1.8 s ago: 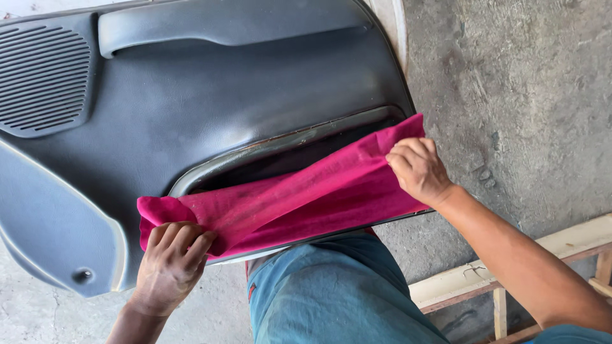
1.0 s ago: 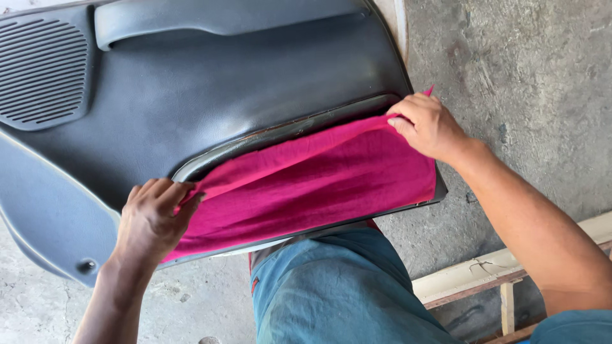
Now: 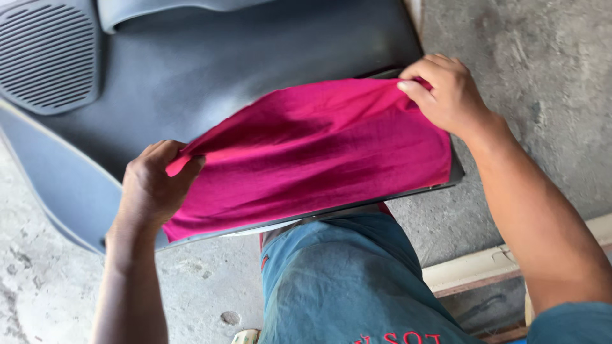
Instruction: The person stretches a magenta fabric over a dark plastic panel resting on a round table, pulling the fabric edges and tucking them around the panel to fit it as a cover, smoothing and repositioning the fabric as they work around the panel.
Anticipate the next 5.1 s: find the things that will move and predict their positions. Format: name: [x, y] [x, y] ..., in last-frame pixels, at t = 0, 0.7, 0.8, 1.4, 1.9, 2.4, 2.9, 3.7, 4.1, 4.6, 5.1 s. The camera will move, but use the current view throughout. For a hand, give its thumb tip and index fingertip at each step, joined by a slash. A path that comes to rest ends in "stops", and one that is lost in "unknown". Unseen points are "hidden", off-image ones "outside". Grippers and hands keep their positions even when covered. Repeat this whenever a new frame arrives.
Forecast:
magenta fabric: [311, 156] [292, 148] [289, 148] [279, 155] [266, 149] [281, 169] [282, 167] [275, 162] [281, 163] [278, 161] [279, 166]
left hand: [200, 157]/[190, 150] [351, 184]/[326, 161] [351, 180]/[319, 161] [350, 174]/[307, 171] [351, 169]/[310, 166] [319, 164]/[290, 169] [307, 141]/[281, 153] [262, 155]/[241, 175] [272, 176]/[254, 182] [272, 138]/[257, 159] [263, 139]/[262, 137]
right hand: [402, 85]/[407, 82] [403, 82]/[412, 74] [397, 77]/[407, 70] [353, 85]/[359, 44] [339, 72]/[341, 60] [339, 142]/[335, 137] [319, 144]/[305, 132] [319, 120]/[302, 100] [277, 123]/[249, 88] [239, 150]/[213, 112] [234, 142]/[244, 120]

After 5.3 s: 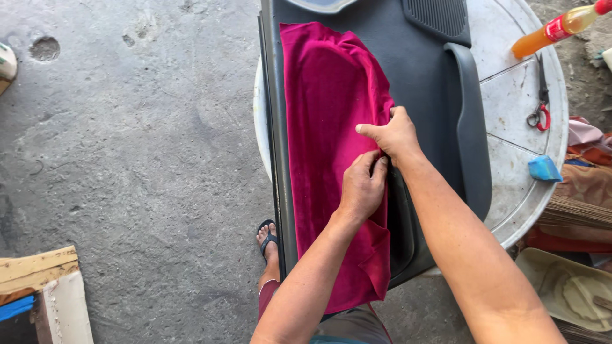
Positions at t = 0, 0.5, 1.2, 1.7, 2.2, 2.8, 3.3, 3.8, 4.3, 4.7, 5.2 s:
magenta fabric: [337, 162] [333, 165] [332, 167] [335, 169] [334, 166] [333, 164] [330, 163] [329, 163] [327, 163] [327, 161] [322, 161]
left hand: [384, 157]/[383, 150] [332, 124]/[325, 100] [334, 111]/[327, 88] [340, 112]/[329, 88] [347, 88]/[327, 68] [344, 88]/[322, 67] [322, 71]/[296, 50] [324, 64]/[313, 45] [321, 48]/[306, 44] [322, 64]/[317, 44] [315, 51]/[308, 45]
right hand: [358, 126]/[389, 108] [344, 108]/[363, 83] [349, 102]/[352, 98] [365, 94]/[376, 77] [365, 90]/[381, 73] [364, 90]/[378, 74] [363, 91]/[376, 76] [362, 91]/[377, 75] stops

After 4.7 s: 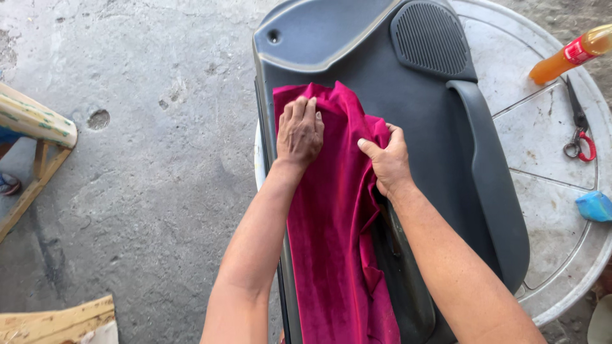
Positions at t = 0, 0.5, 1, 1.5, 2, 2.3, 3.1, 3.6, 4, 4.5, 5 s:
magenta fabric: [332, 212] [328, 212] [324, 213] [327, 224] [330, 223] [327, 222] [326, 224] [327, 226] [325, 219] [319, 213] [318, 213]
left hand: [319, 117]/[313, 99] [312, 106]/[306, 100] [293, 111]/[302, 96] [314, 165]/[308, 138] [311, 151]/[295, 127] [309, 160]/[298, 137] [307, 152]/[299, 128] [313, 176]/[303, 150] [323, 226]/[311, 202] [335, 308]/[319, 279] [306, 199]/[293, 174]
right hand: [361, 140]/[377, 122] [359, 143]/[374, 125] [358, 143]/[374, 126] [357, 143]/[374, 124] [357, 142]/[372, 122] [356, 142]/[372, 121] [356, 142]/[372, 122] [354, 143]/[369, 125] stops

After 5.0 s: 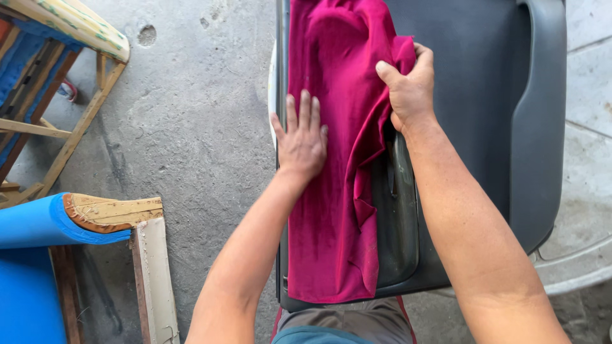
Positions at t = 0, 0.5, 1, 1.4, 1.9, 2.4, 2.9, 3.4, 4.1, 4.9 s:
magenta fabric: [333, 143] [332, 143] [332, 143] [335, 152] [335, 148] [334, 148] [333, 148] [334, 147] [336, 146] [345, 147]
left hand: [324, 128]/[313, 98] [289, 133]/[263, 107] [328, 122]/[312, 95] [319, 58]/[303, 29] [314, 82]/[273, 50] [303, 54]/[270, 44] [314, 71]/[277, 51] [310, 80]/[274, 40] [312, 73]/[274, 41] [330, 71]/[287, 47]
right hand: [381, 66]/[403, 42] [378, 62]/[402, 39] [379, 62]/[402, 40] [381, 62]/[404, 40] [384, 67]/[409, 42] [385, 68]/[409, 43] [383, 68]/[407, 43] [383, 68]/[407, 42] [385, 67]/[408, 43] [391, 64]/[416, 40]

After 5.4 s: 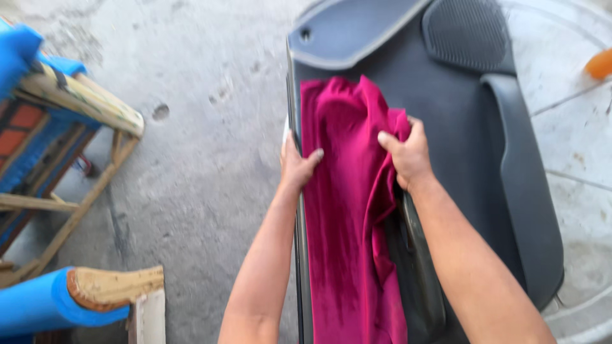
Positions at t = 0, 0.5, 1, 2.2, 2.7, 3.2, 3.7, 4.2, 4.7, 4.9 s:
magenta fabric: [346, 210] [347, 213] [346, 212] [344, 209] [357, 205] [360, 197] stops
left hand: [322, 152]/[287, 129] [322, 164]/[285, 139] [320, 161]/[282, 138] [305, 139]/[294, 140] [325, 157]/[317, 158] [326, 156]/[314, 148] [318, 159]/[314, 151] stops
right hand: [382, 135]/[399, 117] [381, 136]/[399, 117] [380, 137]/[399, 116] [377, 135]/[392, 115] [391, 146]/[410, 124] [405, 161]/[417, 136] [433, 152]/[442, 140] [324, 190]/[333, 167] [323, 186]/[332, 160] [325, 193]/[334, 167]

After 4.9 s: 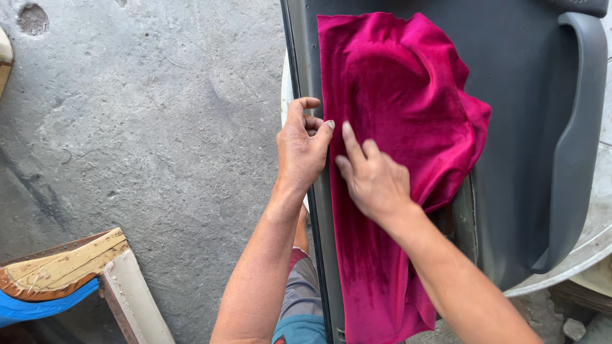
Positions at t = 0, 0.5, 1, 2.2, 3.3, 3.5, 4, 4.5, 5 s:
magenta fabric: [388, 174] [390, 179] [385, 164] [372, 125] [334, 94] [359, 99] [366, 130] [352, 149] [347, 159]
left hand: [330, 121]/[317, 104] [330, 119]/[317, 101] [323, 106]/[310, 88] [312, 77]/[297, 61] [321, 65]/[304, 43] [312, 68]/[299, 50] [298, 79]/[284, 65] [287, 83]/[280, 65] [288, 88]/[290, 79]
right hand: [338, 165]/[347, 128] [335, 177]/[345, 145] [330, 148]/[337, 116] [330, 122]/[327, 100] [322, 69]/[328, 69] [328, 93]/[333, 92] [315, 111]/[316, 103] [427, 90]/[424, 82] [454, 89]/[456, 84]

